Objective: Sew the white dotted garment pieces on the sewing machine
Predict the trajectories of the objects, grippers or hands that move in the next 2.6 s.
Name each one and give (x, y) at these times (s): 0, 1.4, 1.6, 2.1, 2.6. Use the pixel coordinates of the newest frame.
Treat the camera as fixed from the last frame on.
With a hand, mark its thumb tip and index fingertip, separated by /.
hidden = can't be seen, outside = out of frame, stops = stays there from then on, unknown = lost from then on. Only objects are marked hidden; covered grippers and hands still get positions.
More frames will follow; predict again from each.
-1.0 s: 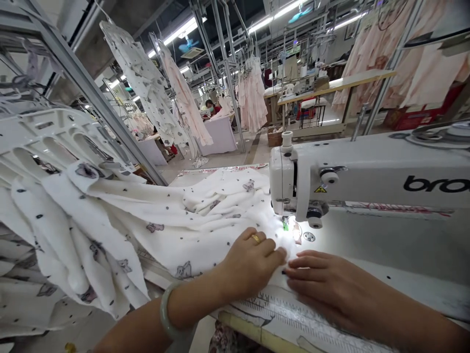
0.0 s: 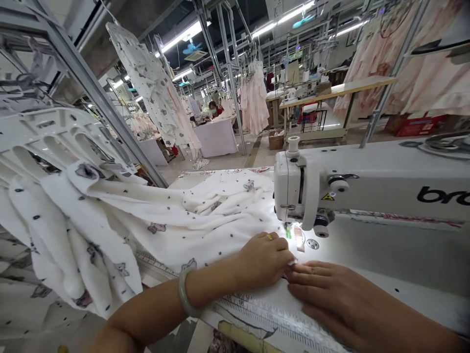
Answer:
left hand: (288, 263)/(287, 264) (294, 266)/(286, 270) (290, 268)/(291, 269) (284, 266)/(290, 264) (282, 248)/(286, 240)
right hand: (304, 303)/(290, 298) (303, 286)/(306, 295) (309, 274)/(304, 281) (301, 279)/(291, 275) (300, 274)/(288, 240)

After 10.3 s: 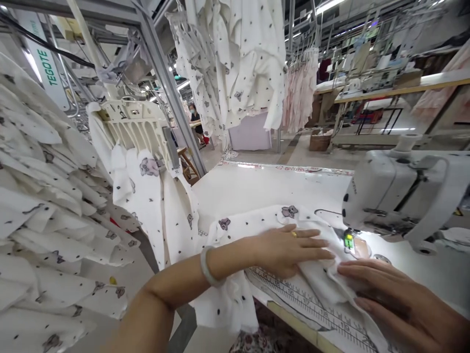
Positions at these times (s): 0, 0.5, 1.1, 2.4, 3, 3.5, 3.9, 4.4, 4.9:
long narrow white dotted fabric piece with bear prints: (275, 224) (282, 224) (262, 212) (283, 227) (272, 242) (285, 235) (284, 227) (286, 224) (297, 244)
left hand: (302, 265)/(331, 258) (299, 216)/(296, 227) (279, 203)/(288, 209) (294, 268)/(302, 271) (333, 281)/(329, 253) (339, 275)/(338, 258) (339, 252)/(344, 243) (351, 288)/(343, 261) (348, 250)/(333, 251)
right hand: (360, 301)/(339, 271) (357, 296)/(343, 258) (358, 293)/(341, 260) (356, 318)/(338, 301) (360, 296)/(345, 273) (369, 295)/(355, 280) (371, 285)/(359, 278) (373, 281)/(363, 276) (386, 271)/(371, 253)

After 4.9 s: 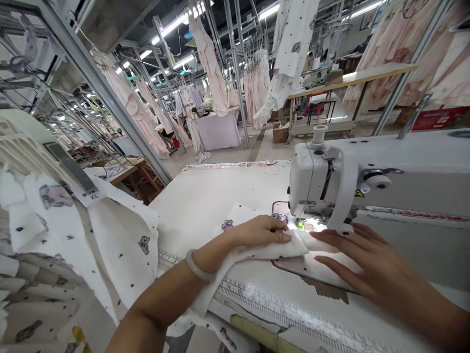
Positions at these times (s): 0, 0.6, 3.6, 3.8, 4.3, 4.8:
long narrow white dotted fabric piece with bear prints: (253, 245) (257, 239) (247, 234) (249, 231) stops
left hand: (295, 241)/(285, 244) (273, 255)/(288, 249) (274, 254)/(275, 255) (276, 259)/(286, 256) (302, 272)/(299, 267) (288, 268)/(305, 264)
right hand: (323, 255)/(311, 239) (319, 263)/(316, 269) (318, 280)/(302, 279) (317, 287)/(303, 285) (324, 307)/(307, 293) (323, 283)/(311, 281)

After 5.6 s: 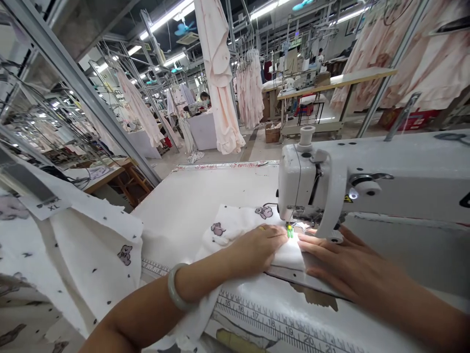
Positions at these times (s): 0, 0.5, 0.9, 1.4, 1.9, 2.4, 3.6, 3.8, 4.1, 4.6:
long narrow white dotted fabric piece with bear prints: (242, 226) (242, 225) (242, 220) (242, 221) (241, 218) (236, 217) (237, 288) (240, 282) (243, 293) (244, 279)
left hand: (274, 249)/(292, 243) (278, 251)/(291, 250) (278, 242)/(289, 241) (275, 251)/(291, 254) (277, 239)/(289, 243) (271, 233)/(288, 237) (282, 259)/(273, 253) (288, 252)/(280, 240) (282, 255)/(286, 247) (279, 249)/(290, 245)
right hand: (312, 269)/(299, 248) (310, 268)/(293, 251) (308, 268)/(296, 242) (308, 272)/(288, 255) (307, 265)/(289, 244) (308, 269)/(292, 243) (301, 266)/(291, 248) (305, 269)/(291, 246) (304, 279)/(290, 264) (302, 264)/(284, 244)

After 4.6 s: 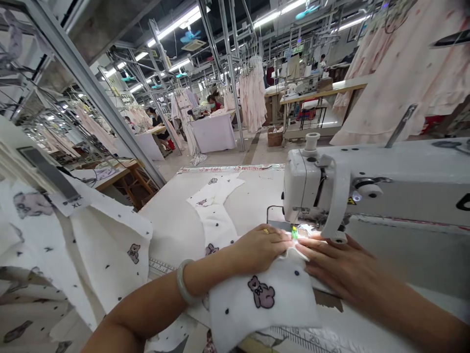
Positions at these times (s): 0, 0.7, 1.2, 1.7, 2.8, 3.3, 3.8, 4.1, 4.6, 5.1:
long narrow white dotted fabric piece with bear prints: (250, 279) (251, 270) (244, 252) (243, 258) (244, 259) (244, 257) (245, 252) (246, 245) (247, 248) (227, 257)
left hand: (284, 250)/(295, 247) (281, 245)/(291, 245) (296, 272)/(288, 261) (291, 251)/(290, 259) (284, 252)/(290, 250) (285, 254)/(294, 249) (283, 250)/(293, 246) (277, 242)/(292, 237) (251, 206)/(255, 204) (205, 249)/(203, 254)

